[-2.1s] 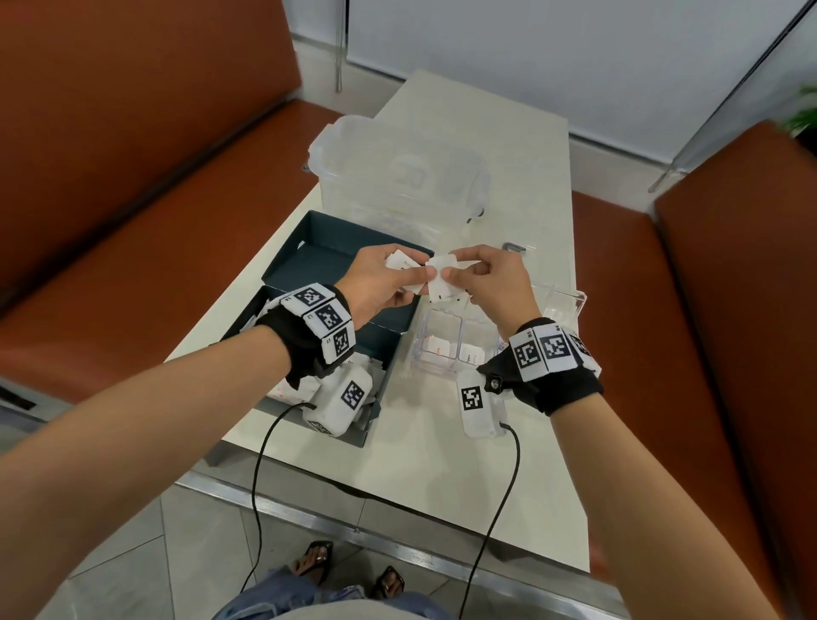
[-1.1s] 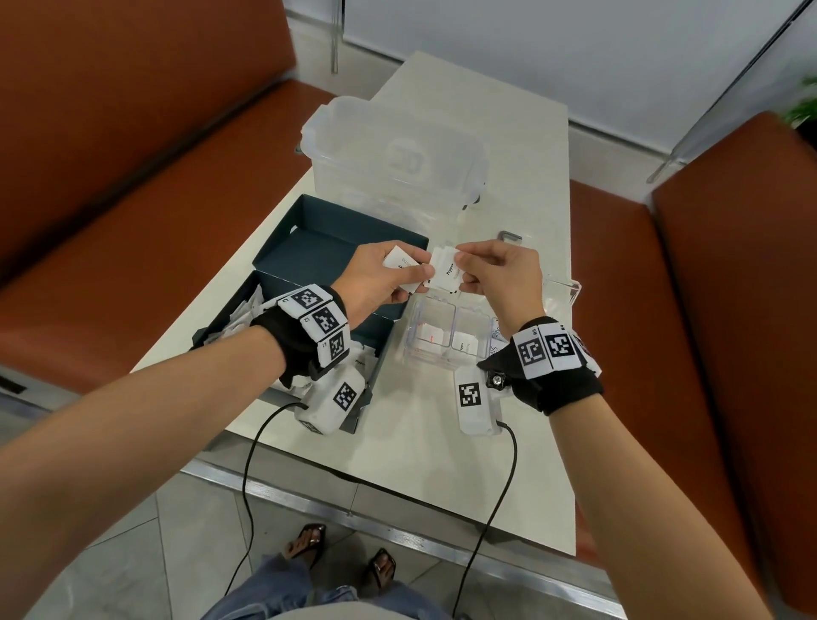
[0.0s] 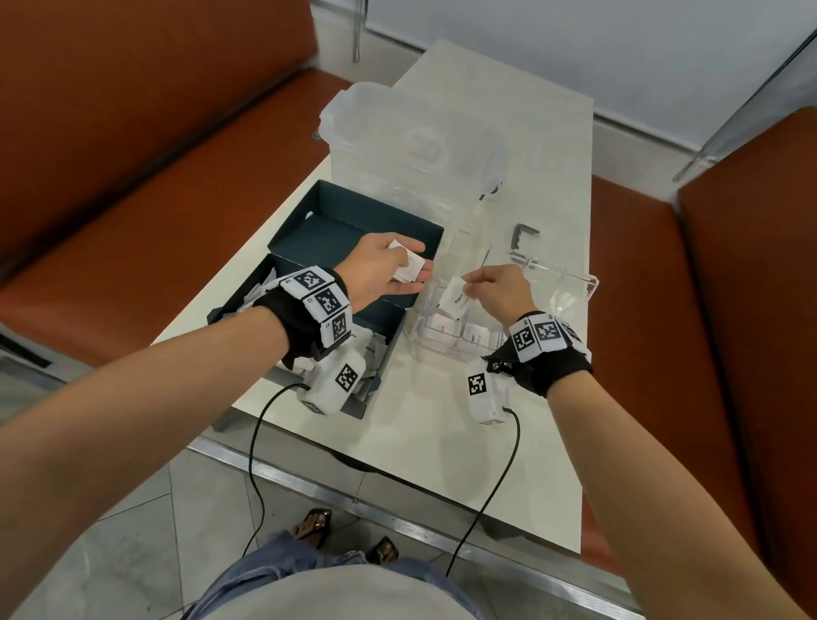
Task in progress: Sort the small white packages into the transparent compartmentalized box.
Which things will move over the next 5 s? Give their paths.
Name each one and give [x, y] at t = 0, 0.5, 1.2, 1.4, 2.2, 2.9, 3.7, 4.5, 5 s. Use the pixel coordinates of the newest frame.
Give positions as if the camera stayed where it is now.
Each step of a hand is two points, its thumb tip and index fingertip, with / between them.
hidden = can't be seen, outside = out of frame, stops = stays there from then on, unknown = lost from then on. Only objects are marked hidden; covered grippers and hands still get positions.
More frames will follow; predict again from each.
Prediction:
small white packet: [454, 298] [485, 325] [479, 333] [478, 335] [478, 335] [478, 335] hidden hidden hidden
pair of small white packets: [407, 263] [409, 270] [423, 263] [431, 256] [486, 244] [479, 259] hidden hidden hidden
left hand: [405, 261]/[423, 250] [408, 269]/[426, 258] [419, 271]/[439, 254] [430, 274]/[438, 243] [464, 250]/[471, 242] [475, 265]/[484, 251] [454, 267]/[460, 263] [325, 245]/[325, 229] [244, 285]/[242, 285]
right hand: [470, 286]/[459, 281] [496, 305]/[487, 303] [477, 324]/[471, 319] [488, 282]/[476, 285] [504, 248]/[506, 243] [497, 246]/[488, 234] [489, 327]/[473, 317] [365, 272]/[354, 275] [286, 309]/[296, 304]

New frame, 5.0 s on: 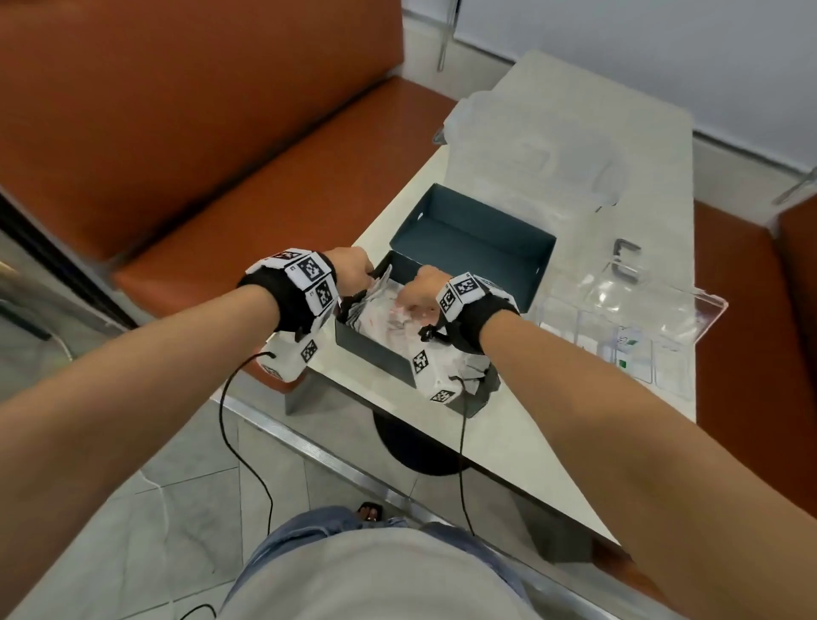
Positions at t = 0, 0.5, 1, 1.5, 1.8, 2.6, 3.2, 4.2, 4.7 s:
small white packet: hidden hidden hidden [430, 270] [452, 229] [520, 208] [587, 235] [706, 350] [674, 375]
white Stevia packet with green mark: hidden hidden hidden hidden hidden hidden [548, 256] [614, 328] [614, 329]
left hand: [370, 278]/[362, 277] [370, 285]/[368, 283] [370, 286]/[366, 284] [422, 226]/[417, 213] [464, 205]/[459, 198] [516, 188]/[529, 200] [572, 246]/[574, 226] [638, 325]/[631, 313] [636, 322]/[627, 313]
right hand: [398, 304]/[407, 300] [366, 295]/[375, 298] [397, 309]/[401, 300] [445, 280]/[442, 266] [461, 235]/[457, 222] [492, 225]/[518, 197] [591, 234]/[588, 223] [720, 342]/[695, 333] [672, 362]/[651, 352]

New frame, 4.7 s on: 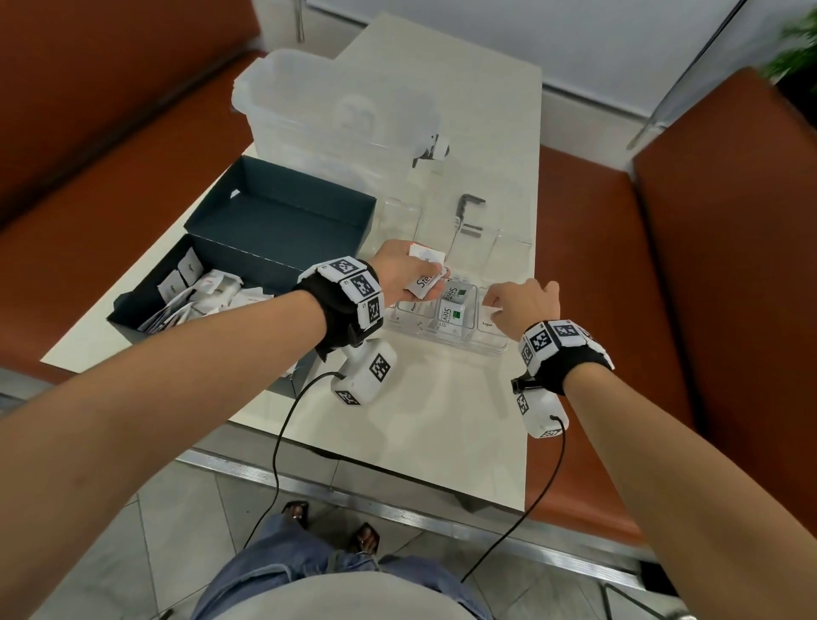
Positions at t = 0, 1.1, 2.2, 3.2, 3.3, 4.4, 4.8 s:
white Stevia packet with green mark: [425, 281] [423, 249] [457, 302] [451, 313] [451, 313] [451, 313] hidden
white packet with red print: [428, 256] [406, 220] [379, 223] [369, 230] [368, 227] [350, 221] [348, 223]
left hand: [440, 271]/[438, 264] [411, 253]/[425, 234] [403, 243]/[407, 234] [390, 234]/[400, 235] [387, 234]/[402, 235] [376, 180]/[403, 232] [391, 206]/[408, 233]
right hand: [499, 305]/[484, 299] [474, 245]/[464, 243] [471, 280]/[463, 282] [470, 283]/[467, 283] [474, 288]/[468, 286] [396, 227]/[391, 209] [390, 218]/[393, 220]

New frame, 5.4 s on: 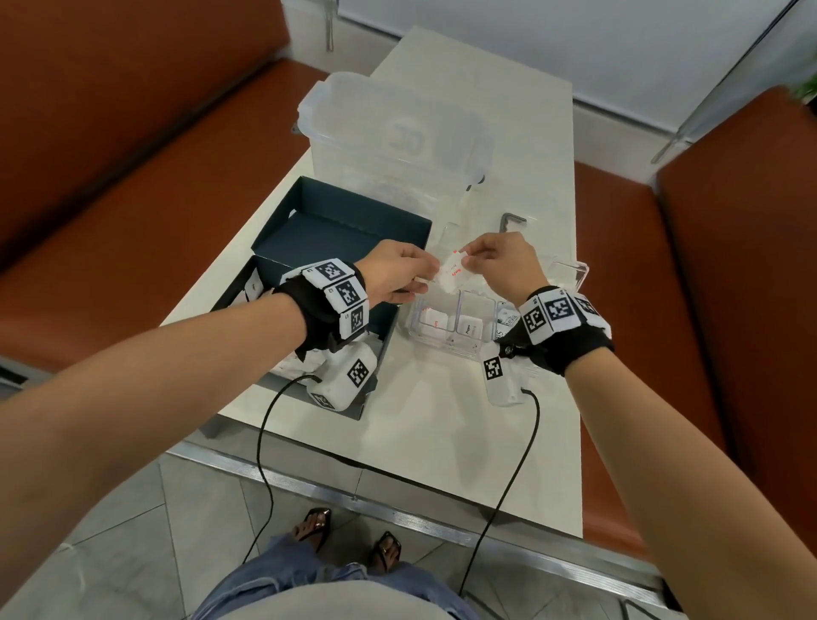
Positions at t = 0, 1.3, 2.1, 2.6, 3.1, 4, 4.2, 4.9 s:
white packet with red print: [451, 271] [433, 319] stops
white packet with red print: hidden hidden hidden hidden hidden hidden [247, 303] [323, 269]
left hand: [437, 267]/[439, 266] [421, 279]/[428, 277] [418, 274]/[425, 274] [330, 233]/[337, 231] [237, 284]/[247, 261] [240, 295]/[243, 269] [240, 294]/[244, 268] [373, 233]/[375, 244]
right hand: [466, 258]/[462, 255] [422, 313]/[427, 310] [423, 306]/[432, 295] [360, 255]/[352, 251] [314, 312]/[321, 310] [263, 298]/[269, 301] [266, 303]/[275, 297] [349, 267]/[343, 254]

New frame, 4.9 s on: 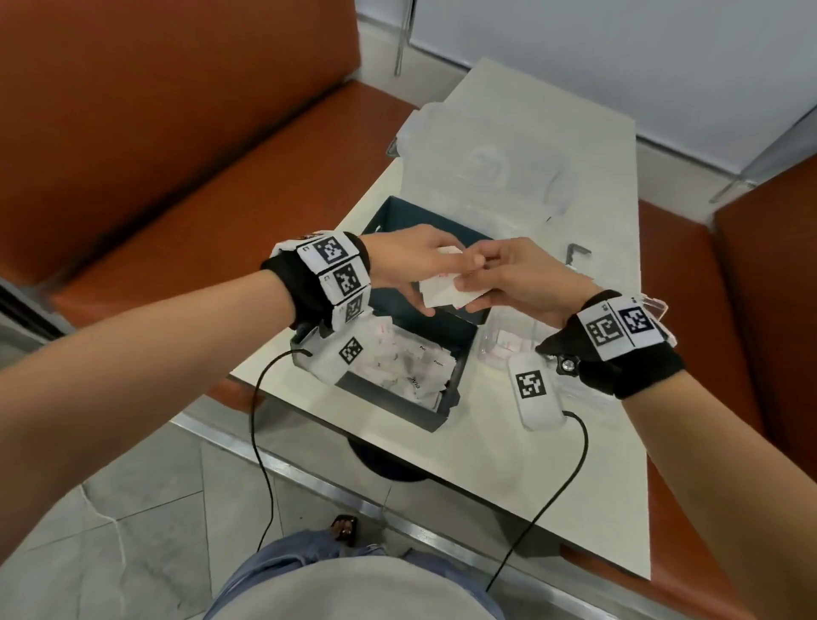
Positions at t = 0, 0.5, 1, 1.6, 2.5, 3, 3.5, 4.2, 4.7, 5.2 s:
white packet with red print: [447, 288] [549, 278] [558, 284] [515, 335] [518, 343] [518, 343] [518, 343] hidden hidden hidden
white packet with red print: hidden [489, 280] [509, 293] [491, 292] [515, 272] [540, 270] [549, 282] [517, 334] [515, 338] [512, 342]
white packet with black print: hidden [495, 252] [517, 266] [498, 266] [499, 257] [511, 265] [508, 281] stops
left hand: [483, 257]/[475, 267] [515, 261]/[516, 266] [537, 279]/[533, 283] [517, 276]/[509, 280] [507, 277]/[508, 252] [523, 278]/[523, 260] [515, 264]/[512, 261] [505, 245]/[518, 265] [498, 246]/[515, 269] [495, 270]/[512, 262]
right hand: [456, 286]/[449, 274] [551, 282]/[540, 264] [565, 279]/[563, 271] [523, 320]/[515, 319] [536, 261]/[531, 260] [547, 269]/[545, 255] [562, 272]/[559, 264] [517, 321]/[510, 319] [500, 329]/[498, 321] [525, 302]/[516, 306]

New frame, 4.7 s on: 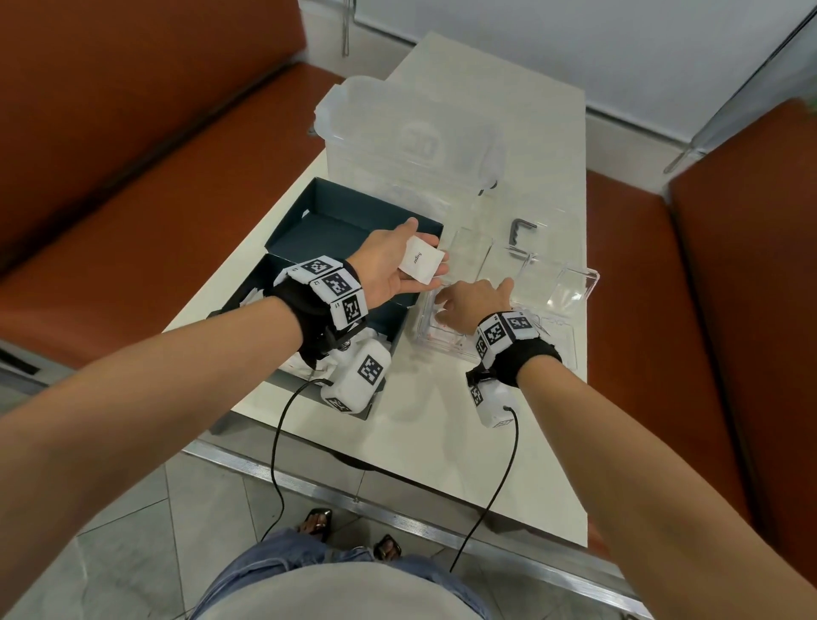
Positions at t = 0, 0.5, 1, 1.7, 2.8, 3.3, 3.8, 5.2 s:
white packet with black print: [421, 260] [419, 257] [528, 271] [571, 328] [551, 348] [558, 356] hidden hidden
left hand: [414, 222]/[436, 246] [413, 248]/[433, 239] [521, 272]/[505, 267] [526, 312]/[528, 306] [512, 305]/[518, 301] [481, 261]/[486, 260] [308, 257]/[314, 254] [250, 275]/[260, 260]
right hand: [435, 310]/[435, 302] [454, 280]/[447, 284] [539, 257]/[537, 259] [587, 311]/[573, 311] [557, 356]/[546, 354] [528, 258]/[523, 252] [328, 303]/[329, 300] [272, 310]/[279, 311]

